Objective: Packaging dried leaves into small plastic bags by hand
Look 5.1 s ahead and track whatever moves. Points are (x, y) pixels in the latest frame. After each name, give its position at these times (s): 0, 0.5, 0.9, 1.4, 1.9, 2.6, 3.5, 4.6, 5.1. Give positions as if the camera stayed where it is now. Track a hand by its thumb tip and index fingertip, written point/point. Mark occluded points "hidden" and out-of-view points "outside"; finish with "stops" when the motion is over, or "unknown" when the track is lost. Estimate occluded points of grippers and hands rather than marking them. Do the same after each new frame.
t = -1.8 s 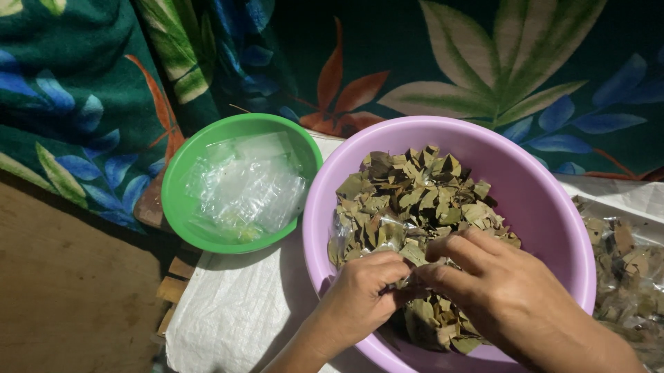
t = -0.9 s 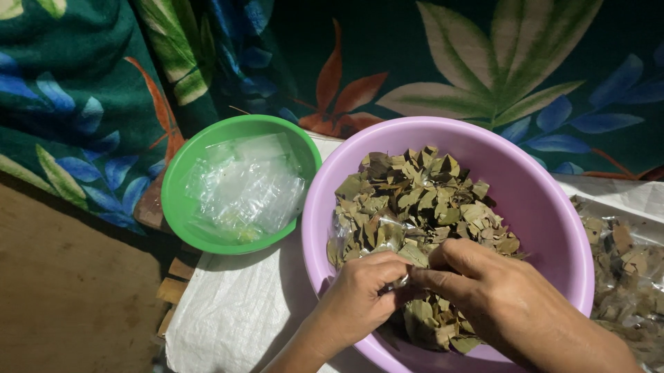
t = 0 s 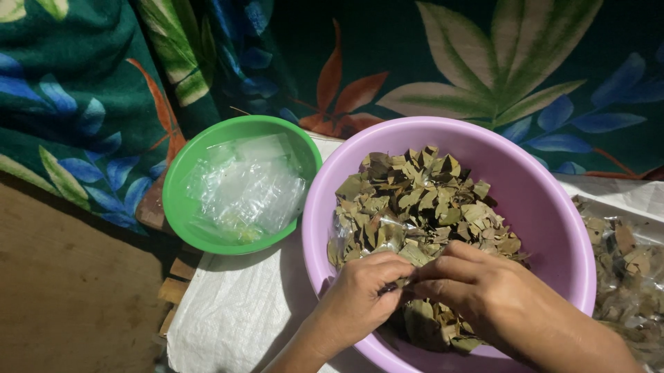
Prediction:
left hand: (397, 288)/(417, 269) (401, 286)/(417, 268) (410, 286)/(420, 272) (407, 282)/(420, 276) (394, 262)/(404, 267) (404, 276)/(416, 260) (410, 282)/(413, 267) (413, 273)/(417, 265) (413, 279)/(418, 259)
right hand: (431, 296)/(407, 291) (463, 285)/(411, 267) (445, 270)/(423, 250) (421, 273)/(421, 266) (410, 298)/(399, 260) (420, 281)/(419, 272) (423, 269)/(423, 264) (427, 274)/(419, 268) (421, 283)/(414, 273)

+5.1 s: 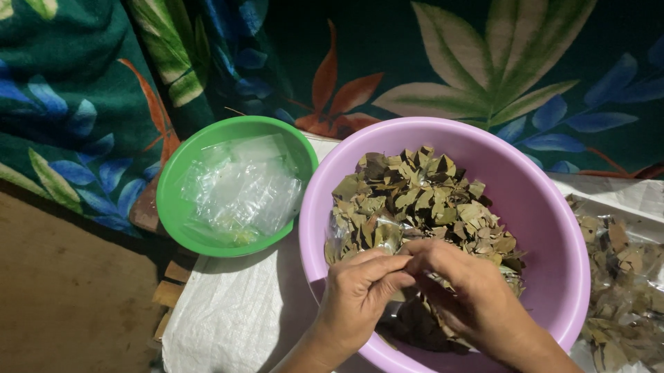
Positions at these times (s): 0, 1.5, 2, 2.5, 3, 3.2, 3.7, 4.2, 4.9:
small clear plastic bag: (399, 288) (409, 263) (415, 270) (419, 267) (416, 269) (418, 266) (394, 247) (392, 245) (399, 243)
left hand: (412, 280)/(417, 259) (409, 266)/(413, 265) (410, 275)/(412, 263) (420, 270)/(419, 236) (416, 282)/(418, 235) (427, 283)/(428, 235) (393, 254)/(397, 232) (391, 252)/(394, 219) (386, 250)/(386, 212)
right hand: (419, 284)/(412, 274) (434, 257)/(427, 239) (433, 262)/(428, 267) (431, 258)/(438, 280) (421, 274)/(412, 278) (421, 263)/(427, 275) (457, 254)/(450, 250) (422, 267)/(418, 244) (456, 242)/(441, 226)

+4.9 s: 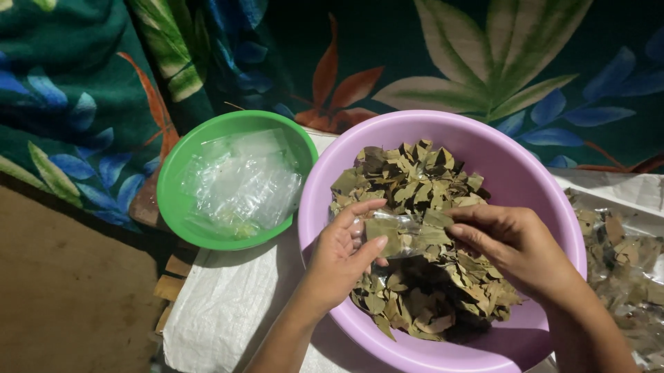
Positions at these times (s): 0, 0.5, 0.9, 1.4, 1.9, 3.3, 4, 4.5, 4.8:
small clear plastic bag: (396, 235) (402, 241) (399, 243) (394, 238) (402, 244) (405, 248) (400, 251) stops
dried leaf piece: (435, 228) (433, 249) (410, 251) (449, 209) (432, 243) (419, 245) (404, 251) (400, 254) hidden
left hand: (383, 242)/(384, 205) (387, 247)/(389, 209) (396, 260)/(405, 212) (392, 252)/(388, 203) (396, 259)/(398, 212) (407, 271)/(411, 218) (408, 273)/(409, 217) (408, 275)/(409, 219) (404, 271)/(406, 222)
right hand: (453, 234)/(439, 219) (444, 252)/(443, 262) (419, 245)/(431, 248) (464, 227)/(471, 224) (449, 250)/(458, 251) (437, 229)/(438, 236) (421, 248)/(422, 248) (423, 248)/(415, 243) (470, 224)/(466, 210)

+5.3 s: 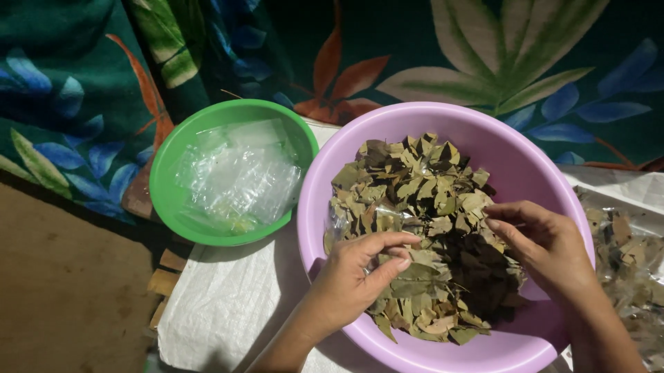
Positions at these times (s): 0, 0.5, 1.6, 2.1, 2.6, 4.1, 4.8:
small clear plastic bag: (410, 267) (389, 245) (413, 249) (419, 255) (420, 262) (421, 289) (421, 292)
dried leaf piece: hidden hidden (456, 210) (448, 233) (446, 238) (471, 260) (446, 281)
left hand: (406, 264)/(419, 238) (382, 246)/(397, 244) (404, 258)/(410, 219) (405, 260)/(422, 235) (416, 254)/(407, 219) (426, 266)/(417, 206) (424, 266)/(417, 208)
right hand: (491, 225)/(484, 213) (472, 232)/(466, 227) (470, 242)/(468, 246) (453, 254)/(445, 226) (458, 235)/(456, 230) (499, 269)/(492, 255) (464, 290)/(465, 287)

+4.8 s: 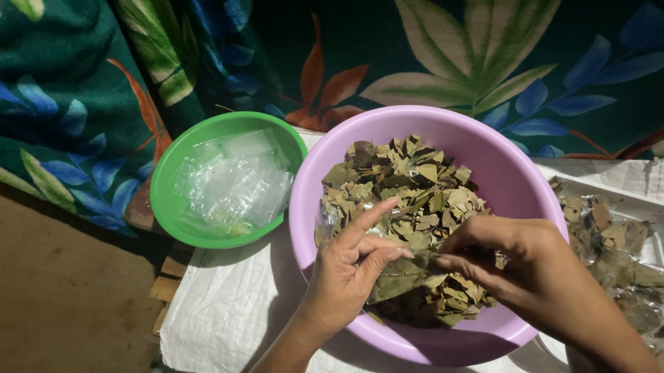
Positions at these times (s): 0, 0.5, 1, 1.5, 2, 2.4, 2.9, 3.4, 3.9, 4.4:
small clear plastic bag: (399, 276) (393, 265) (391, 265) (397, 265) (397, 265) (400, 265) (435, 261) (626, 270) hidden hidden
dried leaf piece: (423, 264) (403, 259) (401, 260) (402, 260) hidden hidden hidden hidden hidden hidden
left hand: (401, 251)/(392, 199) (423, 281)/(396, 202) (418, 280)/(398, 199) (420, 274)/(407, 202) (414, 277)/(404, 194) (433, 277)/(387, 189) (426, 271)/(420, 253) (406, 280)/(407, 255) (391, 251)/(392, 226) (411, 275)/(410, 246)
right hand: (440, 271)/(441, 269) (421, 250)/(435, 251) (420, 263)/(425, 270) (423, 263)/(431, 246) (408, 272)/(407, 254) (425, 261)/(423, 258) (456, 249)/(457, 246) (656, 295)/(661, 276) (600, 274)/(574, 253) (441, 262)/(430, 250)

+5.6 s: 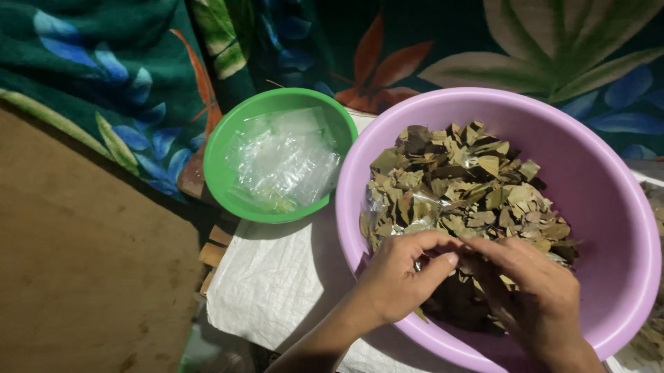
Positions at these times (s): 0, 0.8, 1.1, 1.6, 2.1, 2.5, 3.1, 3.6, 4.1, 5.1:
small clear plastic bag: hidden hidden hidden hidden (285, 168) (269, 138) (466, 239) (473, 253) (468, 256) (474, 247)
dried leaf piece: (463, 252) (484, 248) (484, 247) (486, 249) (487, 249) (486, 249) (496, 252) (540, 237) (509, 244) (490, 245)
left hand: (452, 255)/(465, 251) (289, 181)/(299, 183) (293, 172)/(290, 154) (295, 182)/(287, 163) (280, 166)/(282, 172) (271, 129)/(273, 129) (474, 219)/(458, 220) (482, 235)/(468, 233) (482, 235)/(474, 235) (483, 261)/(489, 241)
right hand: (474, 267)/(468, 243) (492, 258)/(495, 246) (492, 259)/(492, 248) (493, 259)/(493, 248) (495, 260)/(495, 248) (493, 258)/(495, 249) (507, 262)/(506, 257) (545, 238)/(557, 210) (525, 249)/(523, 237) (487, 255)/(511, 250)

